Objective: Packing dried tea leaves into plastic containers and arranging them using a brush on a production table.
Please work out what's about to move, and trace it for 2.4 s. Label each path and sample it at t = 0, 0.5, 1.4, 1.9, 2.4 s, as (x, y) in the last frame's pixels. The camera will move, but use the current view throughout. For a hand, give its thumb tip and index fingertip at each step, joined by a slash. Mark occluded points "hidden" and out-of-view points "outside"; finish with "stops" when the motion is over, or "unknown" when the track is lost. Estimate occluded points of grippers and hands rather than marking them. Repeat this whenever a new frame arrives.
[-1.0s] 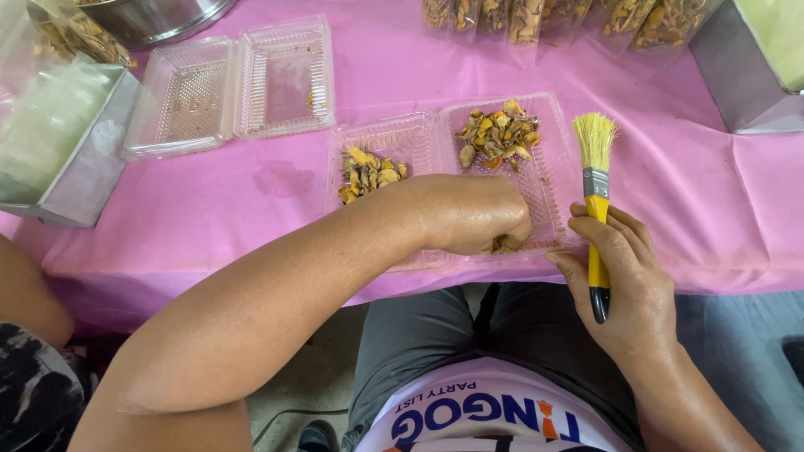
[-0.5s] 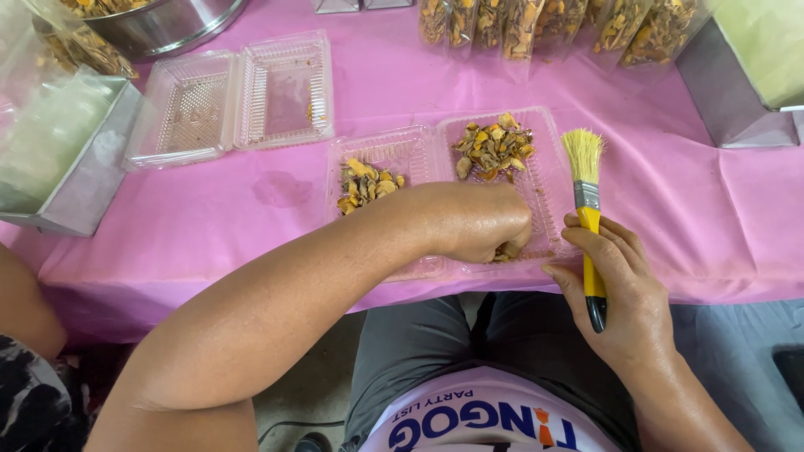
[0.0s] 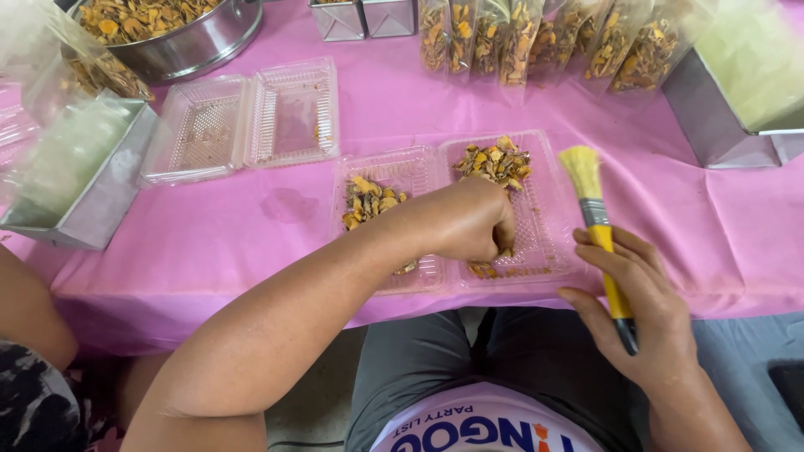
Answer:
yellow-handled paintbrush: (602, 246) (632, 308) (654, 286) (683, 286) (674, 289)
pinch of dried tea pieces: (506, 251) (508, 246) (508, 201) hidden hidden
left hand: (488, 252)/(510, 261) (513, 238)/(521, 228) (510, 191)/(517, 176) (471, 152)/(478, 169) (466, 166)/(475, 176)
right hand: (566, 292)/(576, 252) (650, 309)/(614, 286) (669, 275)/(635, 263) (691, 277)/(663, 261) (681, 280)/(656, 265)

